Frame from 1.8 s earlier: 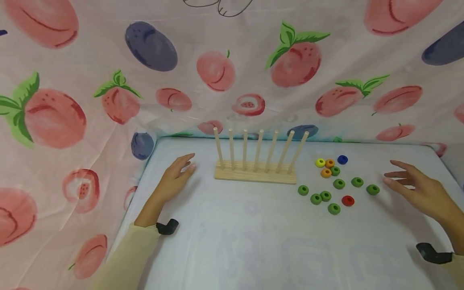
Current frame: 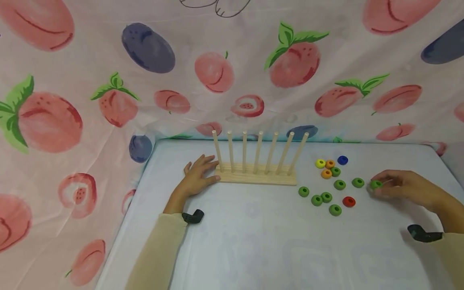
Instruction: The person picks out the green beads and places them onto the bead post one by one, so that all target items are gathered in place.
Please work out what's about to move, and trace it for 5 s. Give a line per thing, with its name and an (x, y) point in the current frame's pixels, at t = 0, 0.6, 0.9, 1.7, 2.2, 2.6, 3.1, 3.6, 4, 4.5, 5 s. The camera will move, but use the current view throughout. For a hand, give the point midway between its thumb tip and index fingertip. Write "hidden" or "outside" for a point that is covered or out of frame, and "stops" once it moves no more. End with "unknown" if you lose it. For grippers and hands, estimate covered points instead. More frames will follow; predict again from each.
green wooden bead: (376, 184) (349, 151) (334, 136) (290, 126) (277, 130) (276, 132) (275, 137) (275, 137) (275, 137) (266, 172) (266, 172)
right hand: (371, 185) (345, 153) (331, 137) (288, 128) (276, 131) (275, 134) (274, 139) (274, 140) (274, 140) (274, 140) (280, 137)

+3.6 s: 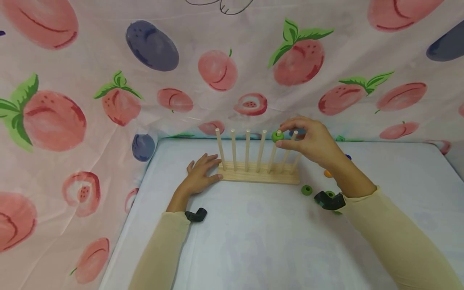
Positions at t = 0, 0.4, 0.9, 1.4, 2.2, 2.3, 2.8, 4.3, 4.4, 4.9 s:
green wooden bead: (278, 136) (278, 136) (269, 171) stops
right hand: (278, 138) (278, 138) (277, 138) (284, 136) (331, 147) (342, 151) (363, 170) (360, 181) (360, 180) (362, 176)

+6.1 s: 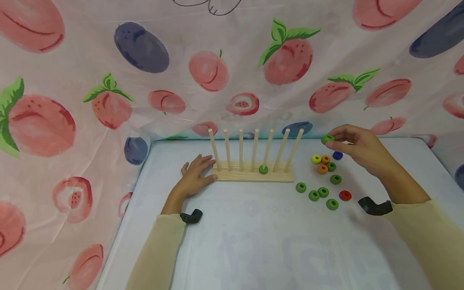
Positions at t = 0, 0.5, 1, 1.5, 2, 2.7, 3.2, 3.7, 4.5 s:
green wooden bead: (328, 140) (317, 124) (293, 119) (275, 124) (273, 127) (271, 134) (272, 134) (268, 147) (264, 166)
right hand: (327, 140) (316, 123) (292, 118) (275, 126) (273, 129) (272, 135) (272, 136) unknown

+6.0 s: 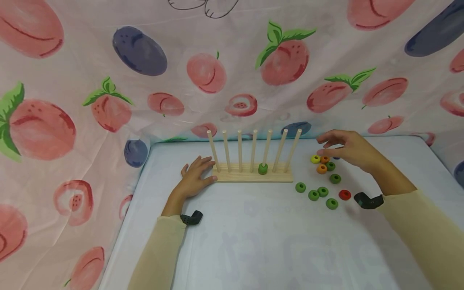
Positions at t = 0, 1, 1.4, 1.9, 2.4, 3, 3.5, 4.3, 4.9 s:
green wooden bead: (331, 166) (331, 166) (331, 166) (331, 167) (331, 166) (333, 163) (333, 161) (322, 148) (315, 133)
right hand: (317, 146) (332, 159) (331, 160) (331, 165) (331, 166) (334, 162) (333, 161) (323, 147) (315, 134)

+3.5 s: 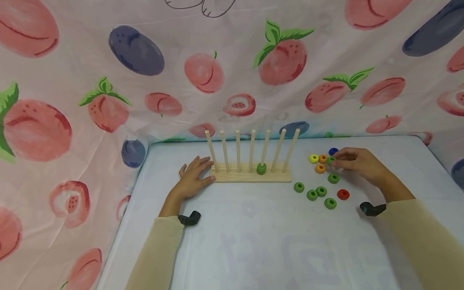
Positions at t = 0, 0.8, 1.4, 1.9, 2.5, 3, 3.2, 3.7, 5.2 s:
green wooden bead: (331, 161) (320, 148) (313, 133) (302, 121) (273, 126) (269, 128) (270, 128) (268, 134) (262, 163)
right hand: (331, 161) (321, 146) (313, 133) (301, 120) (274, 126) (269, 128) (270, 128) (269, 135) (270, 134)

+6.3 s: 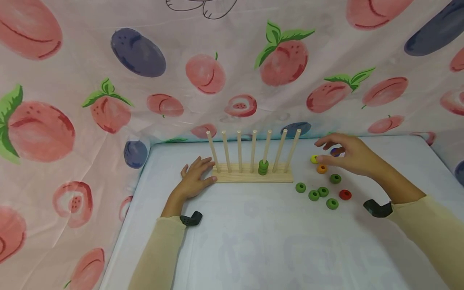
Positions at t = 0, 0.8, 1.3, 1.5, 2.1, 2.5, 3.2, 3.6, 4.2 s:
green wooden bead: (335, 179) (335, 179) (335, 179) (335, 179) (335, 179) (336, 177) (332, 169) (323, 164) (317, 146)
right hand: (316, 154) (334, 174) (332, 177) (332, 178) (333, 179) (334, 178) (331, 170) (321, 165) (315, 146)

